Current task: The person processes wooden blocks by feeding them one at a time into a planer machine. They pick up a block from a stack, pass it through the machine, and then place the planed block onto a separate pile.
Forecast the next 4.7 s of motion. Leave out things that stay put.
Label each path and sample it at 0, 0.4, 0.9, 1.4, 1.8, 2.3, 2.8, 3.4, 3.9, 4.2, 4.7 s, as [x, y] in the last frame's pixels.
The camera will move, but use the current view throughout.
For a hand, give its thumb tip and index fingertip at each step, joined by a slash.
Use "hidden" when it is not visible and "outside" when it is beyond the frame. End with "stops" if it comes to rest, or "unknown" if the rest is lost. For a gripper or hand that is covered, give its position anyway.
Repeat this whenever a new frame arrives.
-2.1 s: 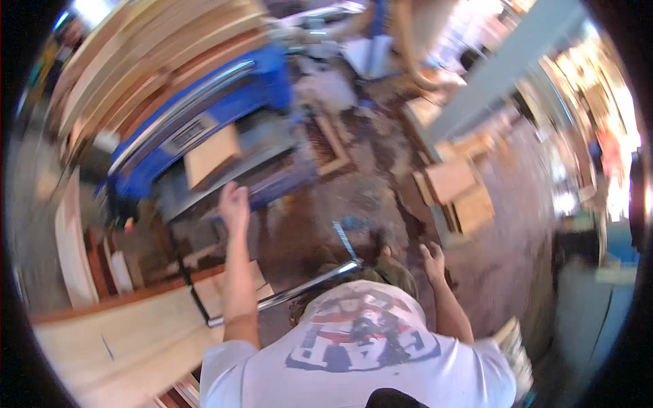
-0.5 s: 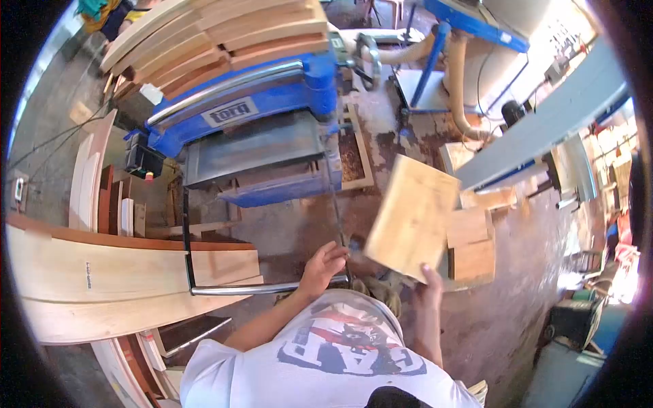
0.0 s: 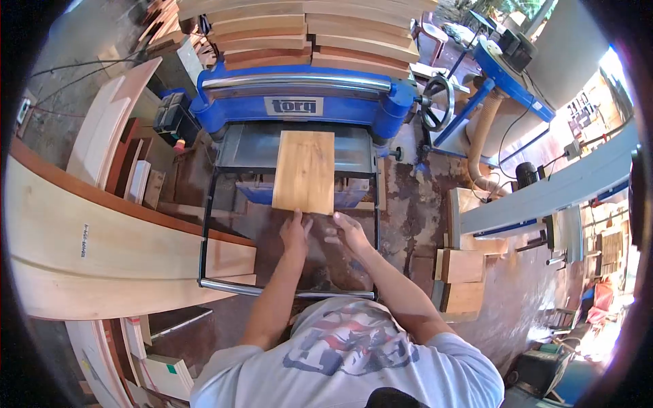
yellowish wooden block: [304, 171] [307, 144] [317, 144] [324, 138] [324, 138] [324, 138] hidden hidden hidden hidden hidden
yellowish wooden block: [464, 298] [464, 298] [464, 298] [464, 298] [466, 296] [477, 299] [420, 245] [306, 162] [308, 155] stops
left hand: [296, 210]/[299, 211] [298, 163]/[304, 170] [334, 178]/[310, 165] [355, 251]/[339, 236] [357, 292]/[342, 279] [352, 293]/[341, 281] [398, 278]/[392, 261] [280, 199]/[285, 195] [288, 182]/[291, 183] [303, 184]/[294, 185] [333, 195]/[300, 181]
right hand: [336, 215]/[332, 214] [388, 263]/[390, 254] [436, 307]/[439, 306] [444, 320]/[440, 326] [449, 299]/[446, 304] [475, 317]/[470, 318] [430, 297]/[422, 286] [337, 206]/[331, 205] [365, 272]/[371, 262] [368, 266]/[374, 258] [368, 264]/[372, 257]

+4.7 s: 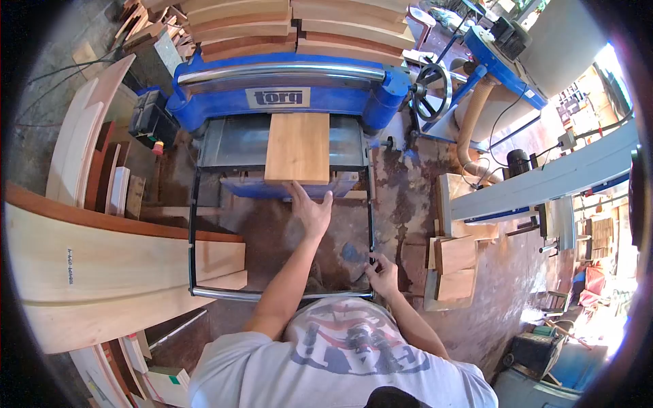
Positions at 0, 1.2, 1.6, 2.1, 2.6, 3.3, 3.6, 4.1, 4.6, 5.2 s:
yellowish wooden block: [298, 148] [302, 122] [302, 122] [302, 122] hidden hidden hidden hidden hidden hidden
pinkish wooden block: [457, 254] [457, 254] [458, 253] [464, 260] [340, 203] [281, 139] [282, 137] [286, 125] stops
pinkish wooden block: hidden hidden hidden hidden [454, 256] [454, 256] [454, 256] [454, 256] [458, 262] [435, 249]
left hand: [327, 194]/[291, 180] [345, 282]/[336, 270] [362, 291]/[349, 285] [415, 288]/[405, 274] [331, 252]/[331, 242] [262, 143]/[273, 140] [282, 161]/[286, 164] [453, 265]/[449, 249] [451, 259]/[447, 253] [425, 284]/[419, 271]
right hand: [367, 264]/[371, 256] [419, 300]/[418, 309] [444, 262]/[439, 266] [462, 284]/[455, 283] [368, 265]/[361, 253] [395, 283]/[407, 272] [426, 289]/[434, 287] [439, 278]/[434, 281] [453, 277]/[445, 279] [428, 300]/[426, 288]

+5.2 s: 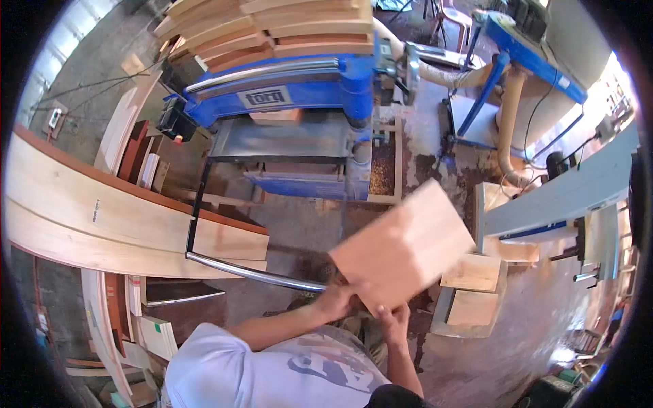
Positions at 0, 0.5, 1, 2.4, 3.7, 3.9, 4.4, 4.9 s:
pinkish wooden block: [403, 248] [261, 160] [268, 135] [274, 118] [274, 118] hidden hidden hidden
long pale wooden board: [471, 272] [471, 272] [471, 272] [486, 272] [200, 198] [204, 188] [202, 153] [200, 149]
reddish wooden block with knot: [472, 309] [472, 309] [472, 309] [467, 307] [434, 329] [438, 318] [409, 317] [401, 301]
left hand: [365, 283]/[370, 269] [247, 184]/[256, 178] [237, 150]/[253, 140] [456, 277]/[448, 273] [217, 231]/[223, 221] [225, 220]/[232, 213] [234, 170]/[250, 177] [234, 162]/[253, 158]
right hand: [377, 307]/[384, 293] [312, 272]/[330, 252] [348, 299]/[383, 282] [456, 312]/[454, 321] [412, 358]/[426, 352] [401, 353]/[421, 346] [361, 363]/[375, 359] [347, 361]/[367, 354]

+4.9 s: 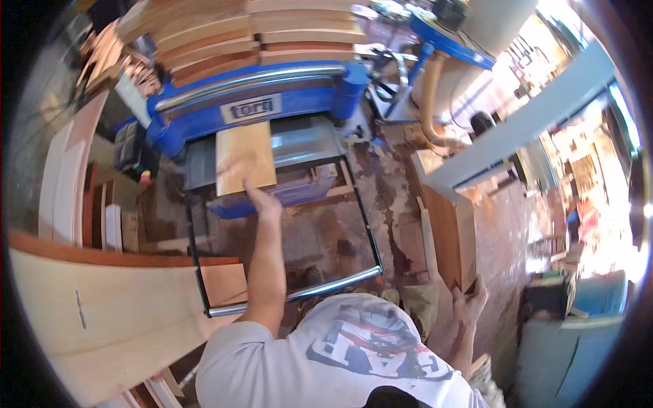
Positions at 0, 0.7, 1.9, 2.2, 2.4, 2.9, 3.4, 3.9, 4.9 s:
long pale wooden board: [245, 158] [264, 149] [264, 149] [264, 149] [264, 149] hidden hidden hidden hidden
reddish wooden block with knot: [451, 237] [509, 244] [486, 199] [502, 232] [509, 224] [490, 215] [477, 213] [445, 213] [323, 217]
left hand: [243, 177]/[250, 172] [291, 290]/[284, 287] [323, 293]/[307, 283] [324, 296]/[310, 283] [326, 299]/[312, 284] [326, 297]/[310, 287] [326, 297]/[311, 288] [330, 283]/[313, 266] [331, 262]/[316, 252]
right hand: [457, 289]/[466, 274] [493, 292]/[507, 283] [476, 247]/[489, 238] [488, 278]/[501, 269] [492, 267]/[503, 260] [483, 264]/[493, 253] [473, 257]/[482, 246] [456, 237]/[463, 224] [423, 220]/[422, 201]

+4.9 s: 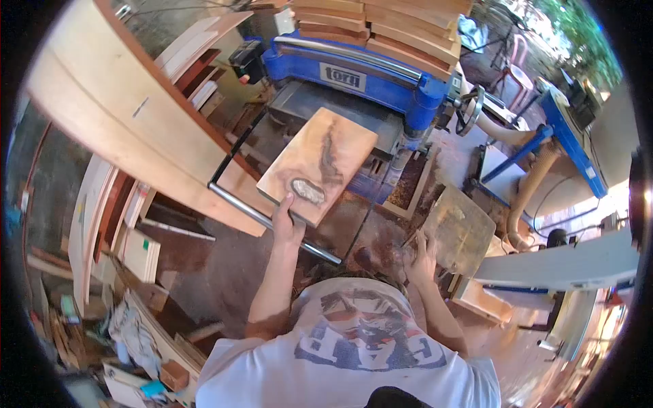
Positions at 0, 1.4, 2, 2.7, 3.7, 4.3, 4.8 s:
reddish wooden block with knot: [317, 165] [340, 100] [340, 100] [340, 100] hidden hidden hidden
left hand: [290, 195]/[292, 185] [333, 232]/[329, 210] [424, 283]/[438, 263] [423, 296]/[434, 273] [386, 275]/[395, 250] [359, 243]/[353, 233] [361, 240]/[356, 224]
right hand: [409, 252]/[420, 231] [384, 248]/[394, 246] [340, 300]/[344, 291] [371, 339]/[359, 319] [358, 242]/[354, 241] [430, 231]/[427, 231] [500, 117]/[506, 103]

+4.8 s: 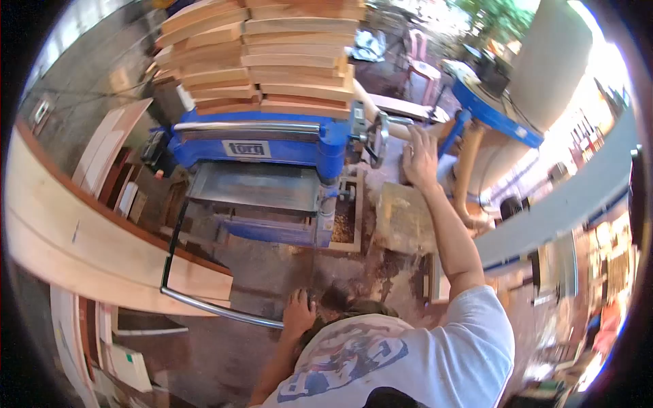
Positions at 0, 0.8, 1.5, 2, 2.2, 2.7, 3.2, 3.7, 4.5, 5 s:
long pale wooden board: hidden hidden hidden outside outside [249, 151] [236, 256] [253, 205] [260, 189] [262, 183]
left hand: [314, 302]/[304, 289] [315, 295]/[300, 288] [316, 296]/[302, 293] [314, 290]/[292, 284] [305, 294]/[286, 293] [155, 293]/[182, 244] [216, 302]/[222, 292] [239, 231]/[239, 228] [248, 197]/[253, 208] [285, 292]/[266, 280]
right hand: [409, 145]/[411, 128] [392, 126]/[391, 109] [392, 185]/[390, 167] outside/[393, 7] outside [389, 103]/[362, 99] [301, 233]/[294, 240] [349, 295]/[355, 288] [354, 278]/[369, 263] [380, 109]/[391, 93]

